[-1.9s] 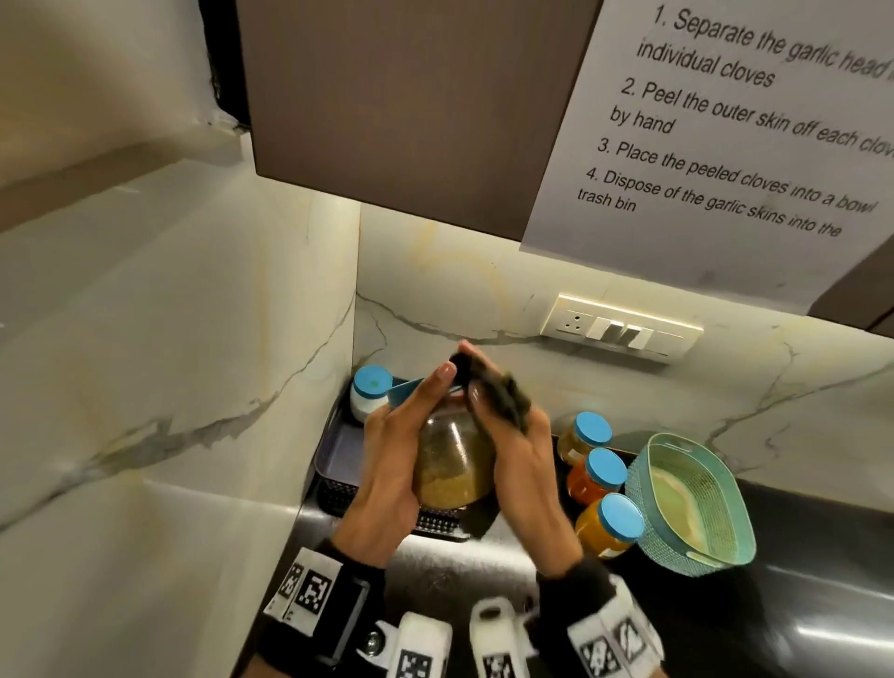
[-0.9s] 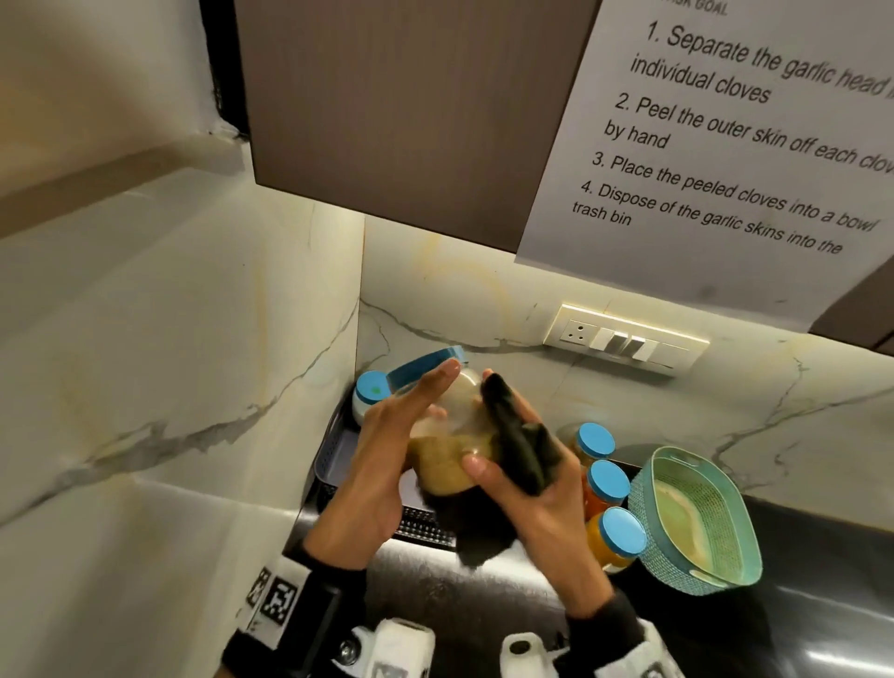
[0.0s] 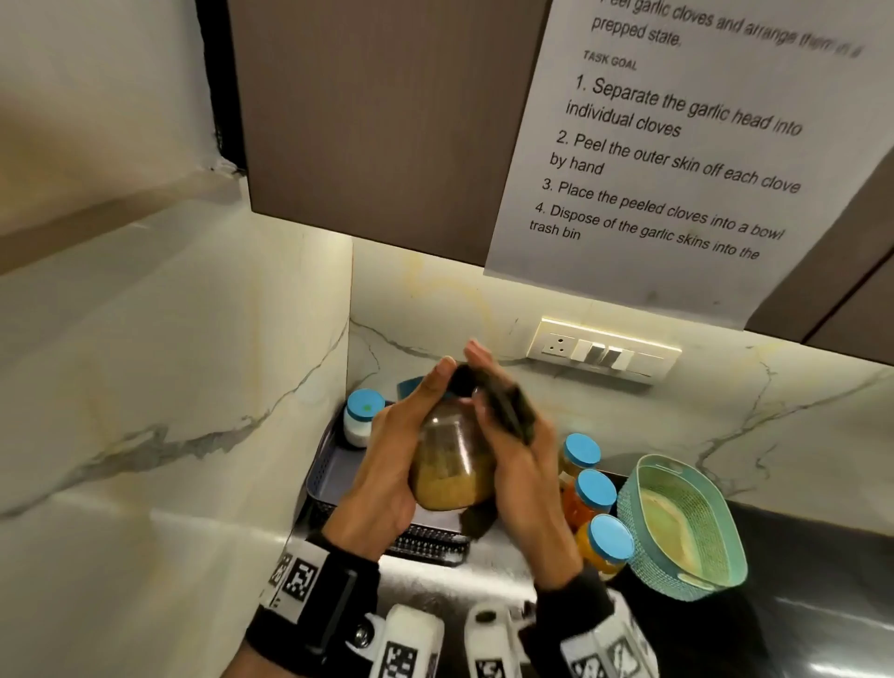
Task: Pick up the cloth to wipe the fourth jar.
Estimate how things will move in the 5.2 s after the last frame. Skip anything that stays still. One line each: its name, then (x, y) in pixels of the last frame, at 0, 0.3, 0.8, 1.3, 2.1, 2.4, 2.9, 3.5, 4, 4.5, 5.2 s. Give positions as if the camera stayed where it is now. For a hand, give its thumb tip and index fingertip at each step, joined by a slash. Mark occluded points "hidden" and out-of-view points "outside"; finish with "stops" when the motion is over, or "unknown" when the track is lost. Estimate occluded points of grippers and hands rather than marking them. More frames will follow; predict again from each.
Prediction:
blue-lidded jar of tan powder: (450, 447) (428, 387) (425, 401) (465, 455) (422, 439) (451, 434) (442, 453) (417, 443) (438, 431) (417, 411) (429, 399)
dark green cloth: (503, 408) (440, 474) (435, 479) (522, 472) (450, 483) (508, 474) (490, 407) (460, 435) (470, 516) (461, 468) (436, 509)
left hand: (464, 366)/(474, 385) (434, 343)/(448, 370) (446, 361)/(450, 389) (491, 381)/(489, 403) (451, 353)/(457, 381) (453, 348)/(462, 372) (463, 363)/(477, 381) (440, 353)/(446, 374) (470, 355)/(466, 378) (446, 354)/(436, 366) (467, 399)/(416, 357)
right hand: (469, 406)/(477, 351) (430, 484)/(425, 402) (423, 495)/(437, 408) (494, 462)/(484, 418) (442, 485)/(441, 404) (457, 467)/(497, 396) (462, 405)/(460, 347) (448, 455)/(443, 378) (498, 449)/(492, 420) (442, 462)/(445, 398) (474, 431)/(422, 427)

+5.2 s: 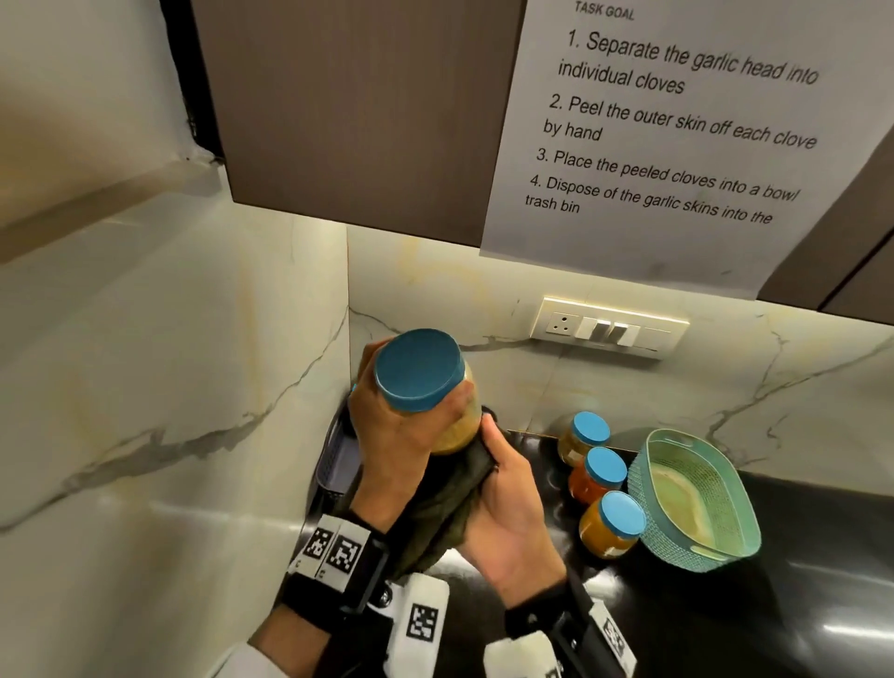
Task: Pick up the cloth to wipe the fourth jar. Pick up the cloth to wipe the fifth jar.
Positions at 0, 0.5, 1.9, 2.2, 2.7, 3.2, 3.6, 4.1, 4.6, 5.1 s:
blue-lidded jar of tan powder: (429, 389) (443, 421) (495, 467) (573, 526) (617, 581) (596, 564) (635, 579) stops
blue-lidded jar of white salt: (367, 403) (367, 403) (367, 403) (367, 403) (367, 403) (367, 403) (367, 403) (378, 400) (392, 424) (469, 576)
dark green cloth: (444, 496) (480, 493) (516, 578) (615, 637) (729, 645) (672, 580) (550, 523) (470, 469) (489, 480) (507, 560)
left hand: (469, 385)/(415, 345) (466, 410)/(418, 371) (543, 475)/(499, 419) (622, 552)/(588, 488) (673, 600)/(635, 544) (636, 566)/(607, 536) (459, 490)/(459, 463) (389, 408)/(371, 375) (409, 432)/(378, 393) (489, 600)/(454, 535)
right hand: (478, 417)/(426, 415) (509, 379)/(459, 378) (531, 492)/(489, 488) (636, 561)/(595, 553) (739, 585)/(704, 588) (663, 529)/(652, 528) (537, 470)/(532, 476) (454, 430)/(451, 435) (481, 438)/(477, 436) (507, 536)/(503, 528)

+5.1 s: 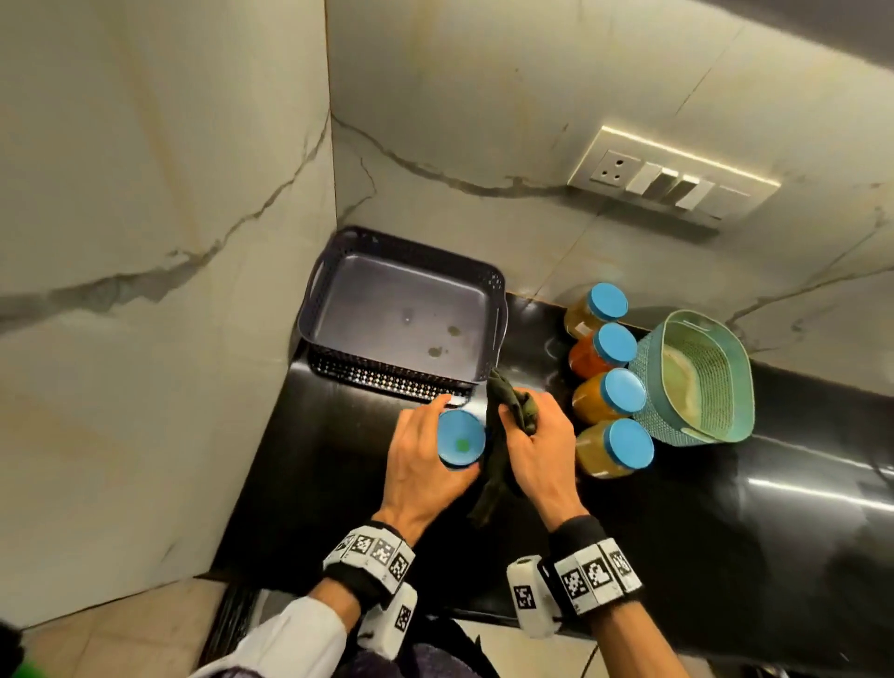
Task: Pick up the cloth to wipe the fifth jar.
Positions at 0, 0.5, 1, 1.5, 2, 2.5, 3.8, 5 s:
blue-lidded jar of white salt: (460, 439) (445, 461) (436, 459) (437, 458) (438, 457) (440, 455) (468, 416) (436, 372)
dark green cloth: (503, 433) (453, 454) (441, 443) (427, 438) (433, 435) (448, 433) (518, 442) (479, 389)
left hand: (478, 465)/(449, 403) (466, 469)/(463, 431) (461, 461)/(462, 435) (448, 449)/(450, 436) (450, 449)/(454, 443) (455, 456)/(457, 434) (493, 415)/(479, 378) (460, 333)/(452, 327)
right hand: (505, 410)/(504, 403) (451, 476)/(441, 441) (438, 461)/(440, 442) (424, 458)/(426, 447) (426, 451)/(430, 441) (440, 447)/(447, 436) (515, 396)/(514, 377) (464, 414)/(477, 341)

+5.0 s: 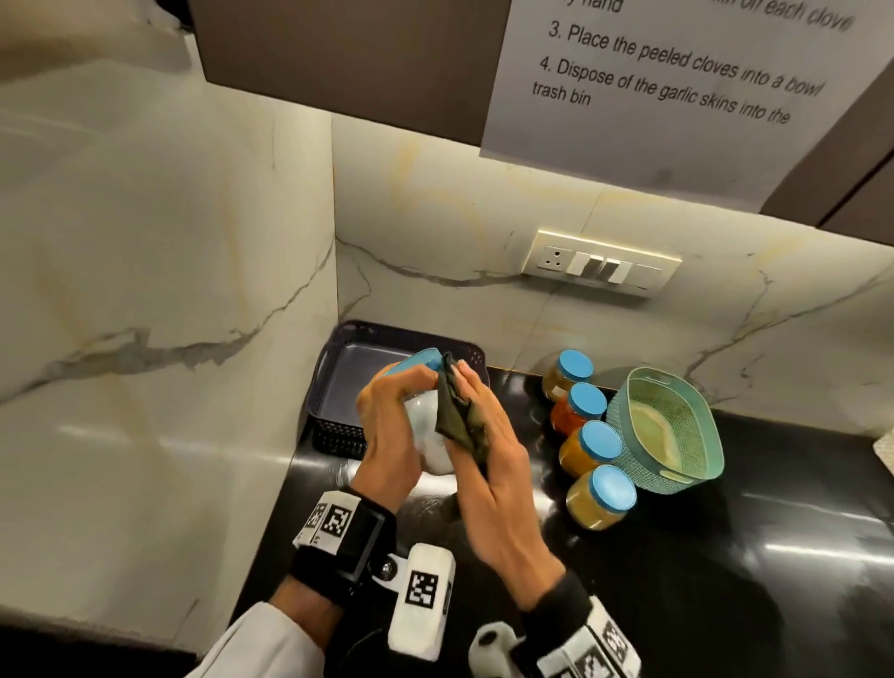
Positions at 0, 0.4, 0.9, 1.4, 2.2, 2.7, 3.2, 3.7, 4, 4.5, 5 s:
blue-lidded jar of white salt: (426, 412) (451, 417) (424, 386) (429, 386) (397, 360) (447, 382) (434, 382) (418, 381) (430, 380) (417, 371) (472, 386)
dark green cloth: (458, 412) (499, 434) (465, 391) (469, 350) (437, 388) (500, 371) (482, 378) (458, 389) (475, 364) (447, 400) (511, 436)
left hand: (441, 373)/(437, 379) (466, 357)/(464, 368) (457, 332)/(461, 337) (443, 311)/(449, 322) (445, 303)/(439, 331) (468, 316)/(473, 324) (469, 312)/(462, 323) (458, 310)/(453, 326) (465, 302)/(455, 323) (457, 309)/(445, 337) (488, 333)/(487, 334)
right hand: (449, 434)/(453, 375) (444, 435)/(464, 377) (422, 408)/(466, 337) (409, 386)/(429, 328) (411, 408)/(440, 325) (429, 396)/(463, 326) (461, 375)/(466, 321) (428, 390)/(438, 326) (445, 370)/(444, 325) (430, 421)/(453, 341) (488, 391)/(490, 334)

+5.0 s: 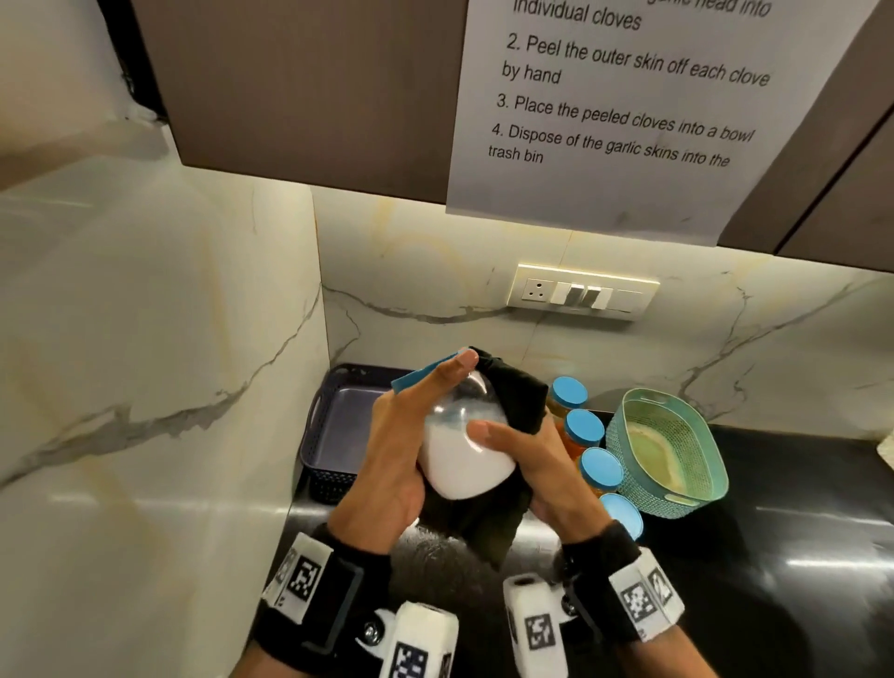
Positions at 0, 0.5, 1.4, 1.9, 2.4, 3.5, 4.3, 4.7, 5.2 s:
blue-lidded jar of white salt: (458, 432) (451, 424) (457, 427) (449, 423) (435, 420) (469, 352) (489, 342) (463, 353) (468, 343)
dark green cloth: (500, 482) (499, 374) (501, 474) (494, 385) (479, 406) (517, 374) (529, 393) (512, 363) (522, 374)
left hand: (469, 379)/(471, 377) (486, 380)/(462, 367) (459, 370)/(464, 367) (463, 353)/(454, 355) (459, 345)/(452, 359) (506, 284)/(487, 292) (527, 270)/(505, 285) (504, 285)/(485, 299) (523, 276)/(507, 286)
right hand: (473, 437)/(472, 379) (481, 355)/(452, 362) (456, 441)/(467, 376) (430, 410)/(441, 377) (419, 435)/(446, 348) (456, 345)/(475, 295) (528, 295)/(502, 288) (457, 387)/(508, 295) (462, 385)/(529, 281)

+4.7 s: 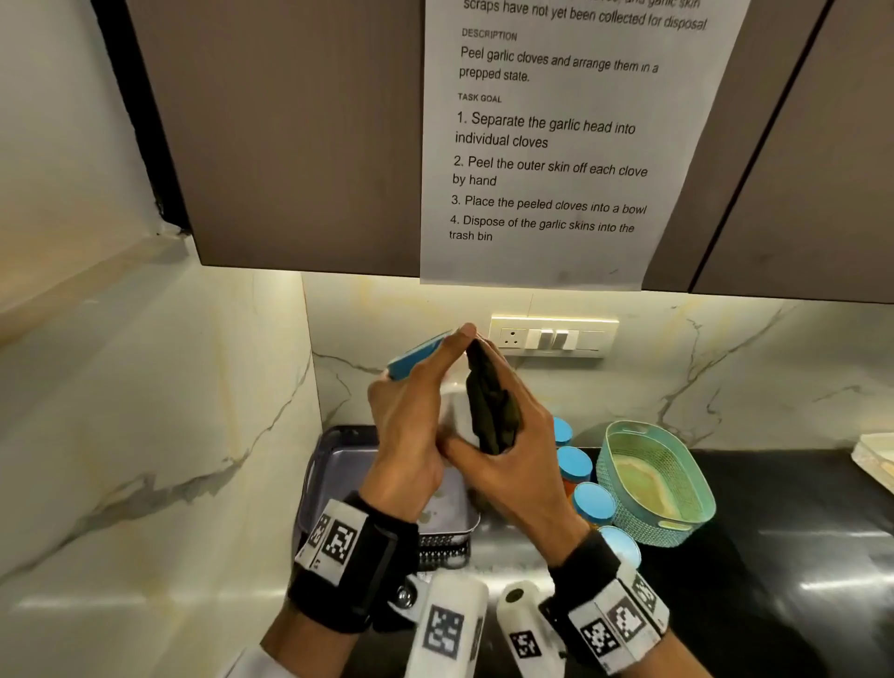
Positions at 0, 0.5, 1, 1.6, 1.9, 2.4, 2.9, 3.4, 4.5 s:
blue-lidded jar of white salt: (447, 397) (450, 388) (455, 384) (487, 378) (481, 386) (463, 385) (482, 412) (479, 397) (496, 445)
dark green cloth: (489, 401) (496, 408) (503, 390) (542, 387) (541, 379) (511, 388) (534, 417) (528, 436) (527, 505)
left hand: (474, 337)/(461, 350) (488, 328)/(479, 337) (487, 322)/(473, 325) (499, 323)/(486, 338) (508, 325)/(508, 335) (486, 332)/(474, 336) (500, 350)/(485, 362) (517, 371)/(473, 343) (511, 431)/(482, 400)
right hand: (444, 426)/(480, 345) (447, 423)/(493, 332) (476, 384)/(482, 327) (487, 394)/(510, 325) (470, 408)/(500, 328) (475, 383)/(488, 323) (498, 416)/(500, 351) (533, 361)/(499, 348) (534, 404)/(496, 401)

